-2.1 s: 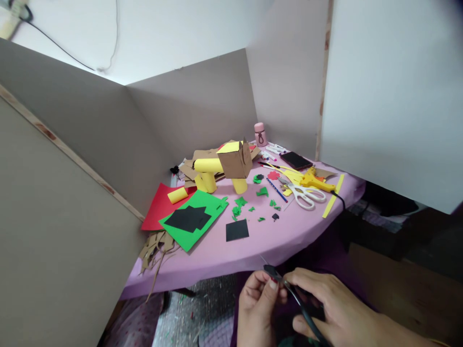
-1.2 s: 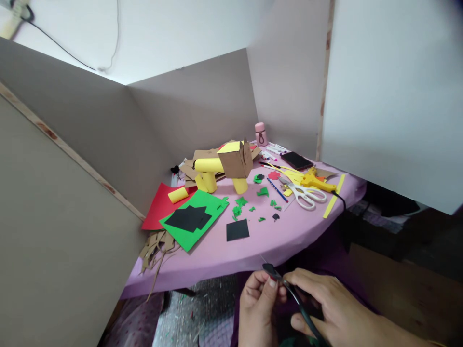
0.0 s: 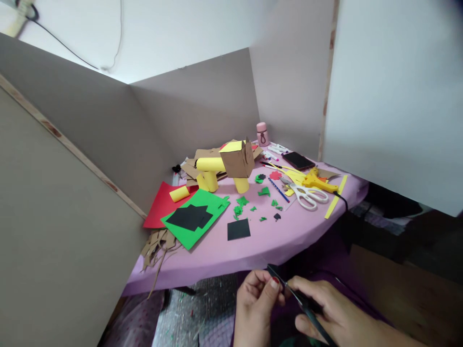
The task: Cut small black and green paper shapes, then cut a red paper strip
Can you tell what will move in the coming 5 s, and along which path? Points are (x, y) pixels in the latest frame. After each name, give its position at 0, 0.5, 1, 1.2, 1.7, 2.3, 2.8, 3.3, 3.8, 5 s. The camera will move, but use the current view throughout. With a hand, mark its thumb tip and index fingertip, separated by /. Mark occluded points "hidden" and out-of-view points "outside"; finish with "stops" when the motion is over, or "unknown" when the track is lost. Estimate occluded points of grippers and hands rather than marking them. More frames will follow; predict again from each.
black-handled scissors: (295, 295) (297, 295) (298, 296) (298, 295) (293, 276) (288, 257) (288, 238) (288, 236) (289, 218) (308, 228)
small black paper shape: (274, 272) (275, 275) (276, 273) (274, 274) (277, 279) (267, 240) (268, 223) (268, 222) (273, 225) (289, 250)
black paper offcut: hidden hidden hidden hidden hidden (273, 240) (275, 223) (274, 223) (246, 215) (246, 215)
left hand: (280, 278)/(275, 285) (277, 280)/(271, 285) (277, 277)/(275, 287) (274, 276)/(273, 287) (278, 281)/(275, 292) (268, 240)/(267, 248) (272, 222)/(268, 228) (267, 218)/(268, 224) (271, 229)/(274, 229) (291, 250)/(285, 260)

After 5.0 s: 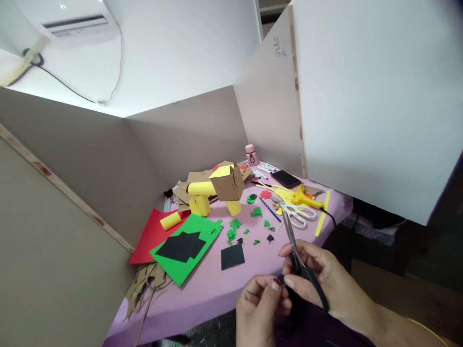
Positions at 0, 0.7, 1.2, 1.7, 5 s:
black-handled scissors: (296, 254) (294, 254) (294, 297) (293, 299) hidden
small black paper shape: (281, 280) (284, 285) (277, 281) (279, 285) (270, 278)
left hand: (281, 280)/(278, 291) (286, 287)/(282, 295) (278, 281)/(275, 294) (280, 282)/(279, 300) (271, 274)/(268, 285)
right hand: (284, 281)/(281, 261) (284, 282)/(280, 259) (302, 345)/(279, 314) (294, 338)/(278, 321) unknown

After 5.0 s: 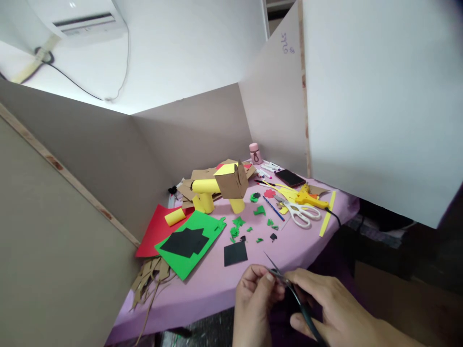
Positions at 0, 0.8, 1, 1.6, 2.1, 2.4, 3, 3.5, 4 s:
black-handled scissors: hidden (290, 285) (290, 285) (291, 286) (293, 288) (291, 288) (294, 292) (295, 290) (289, 258)
small black paper shape: (274, 274) (276, 275) (276, 275) (276, 275) (273, 273) (269, 271) (273, 274) (272, 273) (263, 264)
left hand: (276, 270)/(272, 280) (278, 274)/(274, 280) (277, 273)/(274, 280) (278, 273)/(274, 279) (276, 271)/(271, 277) (273, 267)/(270, 276) (276, 270)/(273, 280) (276, 271)/(272, 279) (267, 266)/(263, 268)

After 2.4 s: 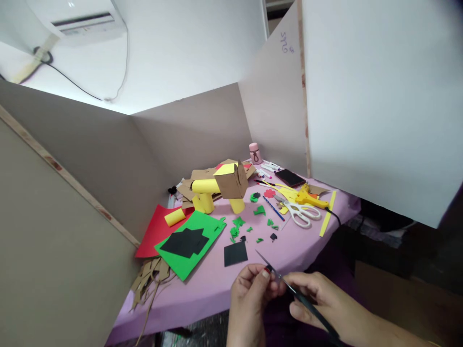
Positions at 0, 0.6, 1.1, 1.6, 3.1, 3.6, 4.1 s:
black-handled scissors: (291, 288) (294, 292) (295, 290) (289, 258) (285, 265) (290, 286) (290, 286)
small black paper shape: (269, 271) (273, 274) (272, 273) (263, 264) (272, 278) stops
left hand: (273, 267)/(270, 276) (276, 270)/(273, 280) (275, 271)/(272, 279) (267, 266)/(263, 268) (273, 275)/(271, 280) stops
right hand: (287, 310)/(278, 303) (291, 319)/(282, 310) (292, 314)/(287, 306) (278, 272)/(277, 261) (278, 288)/(274, 273) (298, 320)/(285, 301) (289, 319)/(289, 307)

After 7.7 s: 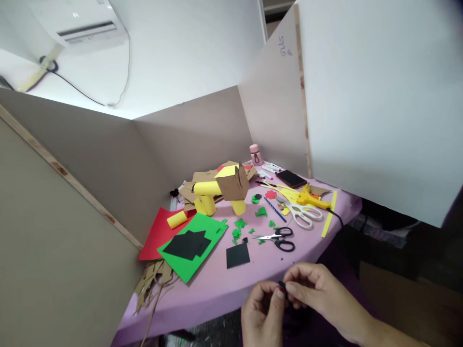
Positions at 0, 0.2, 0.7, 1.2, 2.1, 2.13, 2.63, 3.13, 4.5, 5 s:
small black paper shape: (282, 285) (281, 287) (281, 286) (285, 286) hidden hidden hidden hidden (294, 279) (291, 293)
left hand: (285, 289)/(286, 296) (285, 288)/(286, 293) (285, 289)/(288, 290) (285, 291)/(283, 284) (298, 299)/(301, 283) (298, 300)/(301, 283) stops
right hand: (282, 288)/(287, 295) (281, 290)/(282, 294) (281, 289)/(278, 293) (284, 280)/(278, 287) (293, 282)/(292, 275) (293, 282)/(292, 275) (293, 282)/(292, 276) (294, 284)/(292, 276) (294, 274)/(291, 280) (293, 287)/(291, 293)

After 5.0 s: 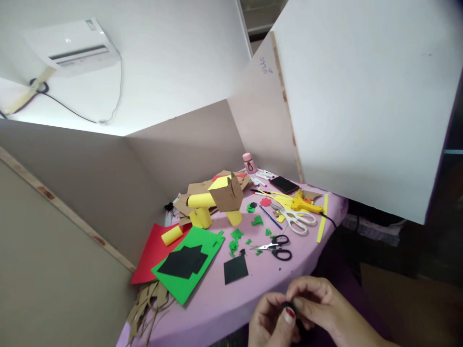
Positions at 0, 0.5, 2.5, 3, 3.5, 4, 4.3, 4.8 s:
right hand: (289, 300)/(289, 307) (290, 299)/(287, 305) (290, 314)/(287, 328) (288, 310)/(292, 330) (287, 314)/(280, 319) (287, 316)/(287, 324) (288, 317)/(294, 328) (288, 302)/(294, 310)

